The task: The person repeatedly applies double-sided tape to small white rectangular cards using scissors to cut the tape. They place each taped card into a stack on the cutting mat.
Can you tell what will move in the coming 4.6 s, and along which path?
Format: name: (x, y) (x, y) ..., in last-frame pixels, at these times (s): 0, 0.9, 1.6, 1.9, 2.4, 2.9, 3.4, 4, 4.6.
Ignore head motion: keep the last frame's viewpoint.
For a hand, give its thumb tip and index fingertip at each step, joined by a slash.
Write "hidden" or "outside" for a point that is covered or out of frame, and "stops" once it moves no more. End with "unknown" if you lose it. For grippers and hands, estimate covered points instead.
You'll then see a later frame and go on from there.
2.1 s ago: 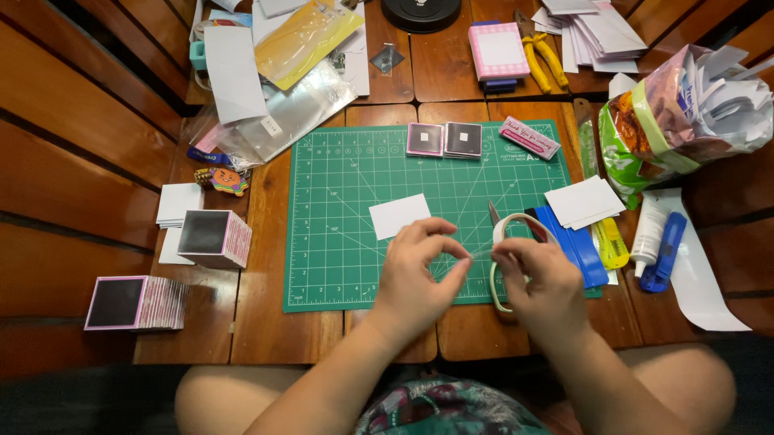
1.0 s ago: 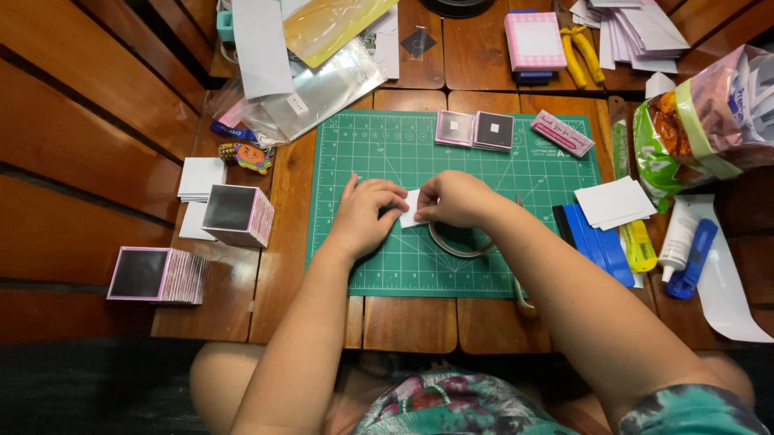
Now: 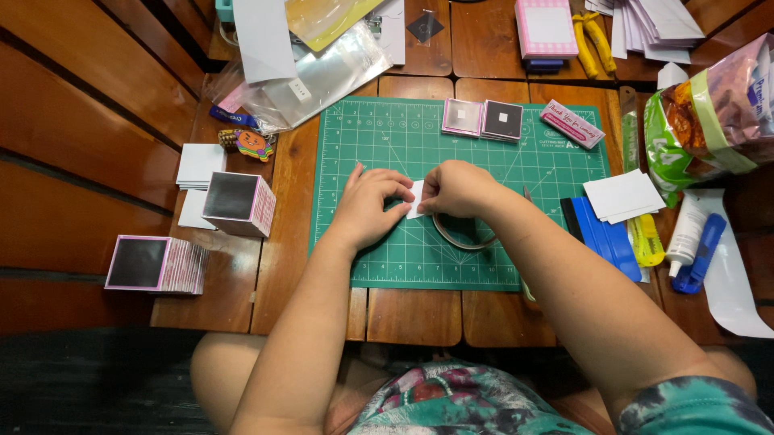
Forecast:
roll of white double-sided tape: (466, 227) (464, 227) (482, 219) (494, 215) (535, 194) stops
small white card: (416, 199) (414, 197) (434, 196) (434, 196) (434, 196) (434, 195) (434, 195) (445, 189) (435, 196)
left hand: (410, 208)/(412, 202) (414, 215)/(411, 202) (416, 217)/(410, 201) (416, 216)/(411, 200) (415, 216)/(411, 200) (416, 215)/(411, 199) (416, 215)/(412, 199) (456, 210)/(423, 185) (415, 216)/(408, 198)
right hand: (424, 211)/(427, 207) (423, 210)/(428, 208) (448, 197)/(455, 201) (454, 200)/(463, 199) (458, 199)/(476, 191) (455, 200)/(478, 189) stops

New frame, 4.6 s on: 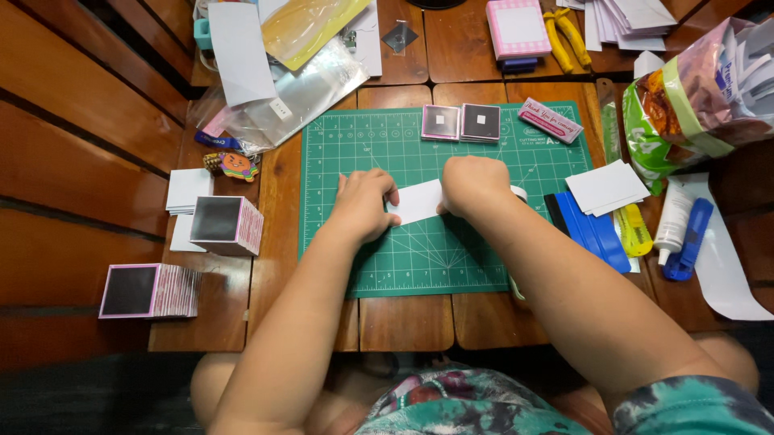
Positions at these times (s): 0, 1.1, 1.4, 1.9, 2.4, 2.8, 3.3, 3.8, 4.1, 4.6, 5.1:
roll of white double-sided tape: (518, 196) hidden hidden hidden hidden hidden (459, 185) (460, 188) (462, 188) (460, 186) (457, 183)
scissors with pale green handles: (516, 284) (516, 284) (516, 284) (516, 284) (516, 284) (516, 284) (516, 284) (537, 247) (543, 258) (527, 275) (494, 262)
left hand: (400, 223)/(391, 206) (439, 237)/(442, 209) (444, 240)/(444, 213) (455, 242)/(446, 217) (449, 231)/(443, 217) (432, 211)/(434, 199) (439, 206)/(438, 201) stops
right hand: (441, 205)/(459, 186) (444, 207)/(460, 186) (445, 191)/(451, 185) (445, 187)/(447, 186) (448, 197)/(437, 186) (440, 200)/(430, 193) (543, 278)/(551, 251) (530, 283)/(538, 255) (543, 289)/(538, 250) (514, 299)/(521, 260) (475, 291)/(486, 254)

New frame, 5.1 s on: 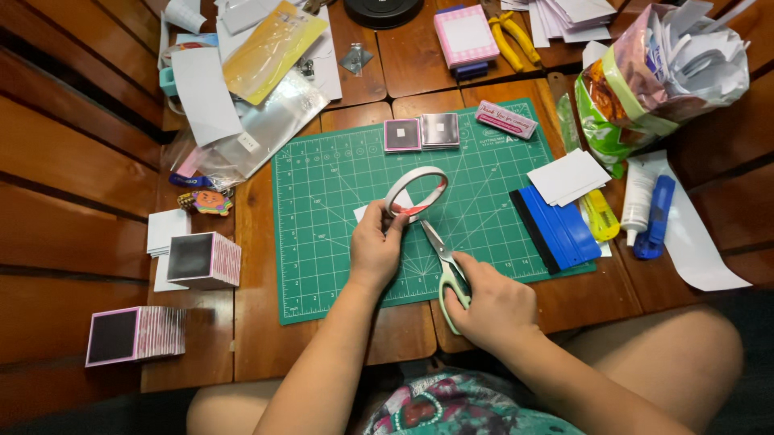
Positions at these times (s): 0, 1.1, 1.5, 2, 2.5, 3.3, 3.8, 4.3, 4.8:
roll of white double-sided tape: (417, 192) (417, 191) (418, 191) (418, 191) (414, 190) (372, 176) stops
scissors with pale green handles: (446, 266) (448, 260) (445, 259) (441, 256) (442, 256) (527, 225) stops
left hand: (404, 215)/(398, 213) (407, 215)/(401, 214) (406, 213)/(400, 213) (407, 214)/(401, 214) (403, 212)/(397, 214) (365, 197)/(366, 196) stops
right hand: (447, 294)/(454, 258) (450, 294)/(456, 258) (447, 289)/(452, 254) (443, 286)/(450, 251) (447, 284)/(448, 251) (465, 231)/(464, 212) (415, 240)/(414, 219) (408, 234)/(417, 220) (399, 223)/(420, 222)

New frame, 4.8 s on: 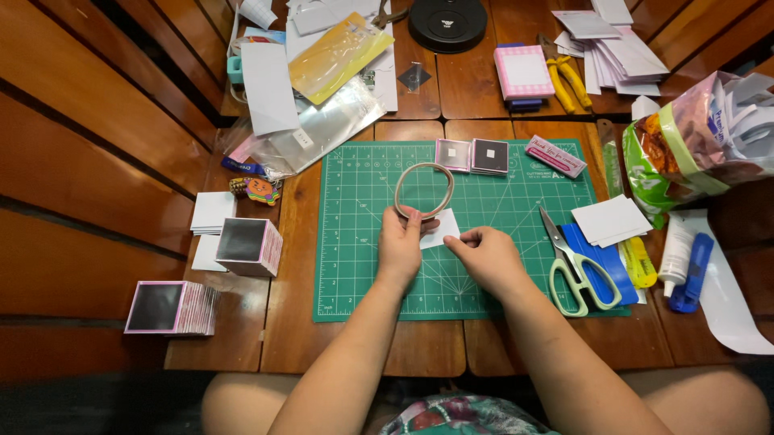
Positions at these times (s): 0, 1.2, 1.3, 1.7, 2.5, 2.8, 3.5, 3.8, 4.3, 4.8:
roll of white double-sided tape: (424, 191) (426, 192) (426, 192) (407, 190) (373, 186) (430, 194) (486, 222) (488, 225) (499, 228) (515, 241)
small white card: (438, 228) (440, 229) (440, 229) (442, 222) (457, 223) stops
left hand: (412, 213)/(411, 210) (415, 213)/(414, 211) (415, 213)/(415, 212) (401, 216)/(401, 214) (371, 212)/(372, 207) (414, 220)/(422, 209) (481, 240)/(472, 211) (482, 246)/(478, 229) (484, 254)/(482, 256) (442, 232)/(441, 222)
right hand: (445, 239)/(463, 241) (447, 229)/(465, 227) (446, 229)/(462, 229) (450, 229)/(458, 224) (411, 220)/(404, 212) (440, 224)/(429, 204) (479, 246)/(476, 235) (482, 251)/(475, 236) (493, 248)/(497, 224) (502, 241)/(505, 238)

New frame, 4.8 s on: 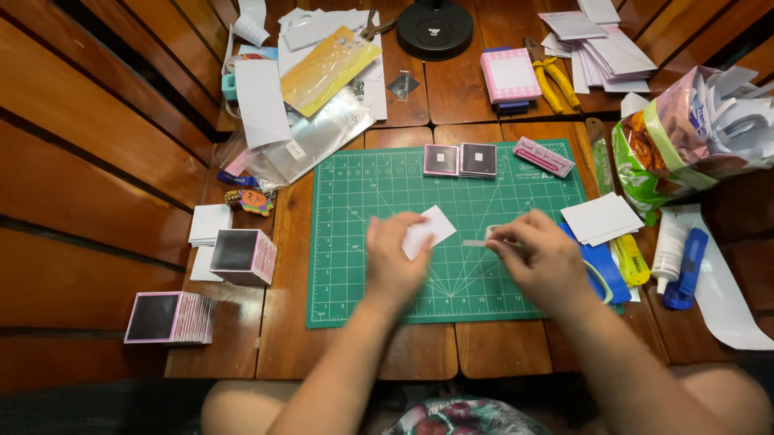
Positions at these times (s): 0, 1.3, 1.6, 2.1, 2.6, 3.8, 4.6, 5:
roll of white double-sided tape: (502, 242) (462, 260) (462, 261) (462, 261) (461, 259) (457, 263) (516, 205) (520, 204)
small white card: (427, 231) (408, 232) (409, 233) (407, 232) (406, 231) (412, 232) (422, 228) (422, 228)
left hand: (430, 236)/(429, 225) (408, 245)/(413, 242) (408, 245)/(412, 242) (410, 250)/(412, 244) (412, 254)/(412, 244) (419, 254)/(414, 242) stops
right hand: (489, 242)/(492, 239) (419, 247)/(426, 243) (419, 249)/(427, 244) (420, 248)/(427, 243) (419, 249)/(426, 244) (419, 232)/(423, 234) (451, 225)/(459, 221) (451, 227)/(460, 220)

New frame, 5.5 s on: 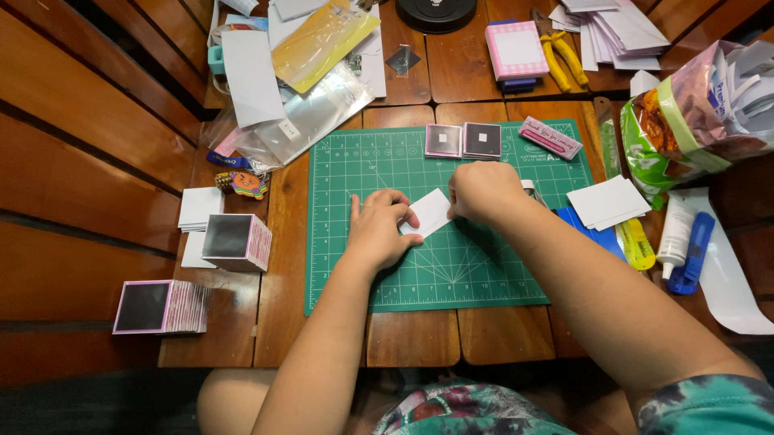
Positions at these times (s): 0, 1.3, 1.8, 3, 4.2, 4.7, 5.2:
roll of white double-sided tape: (526, 190) (531, 196) (531, 197) hidden (461, 187) stops
small white card: (427, 214) (427, 213) (434, 211) (421, 217) (407, 214) stops
scissors with pale green handles: (562, 237) (562, 237) (562, 237) (562, 237) (562, 237) (564, 238) (523, 261)
left hand: (422, 242)/(415, 228) (425, 237)/(405, 225) (425, 230)/(433, 215) (470, 247)/(454, 218) (454, 212)/(447, 206) stops
right hand: (452, 214)/(461, 206) (449, 216)/(460, 203) (448, 215)/(463, 194) (462, 192)/(463, 180) (571, 231)/(575, 207) (562, 270)/(561, 237) (513, 285)/(524, 256)

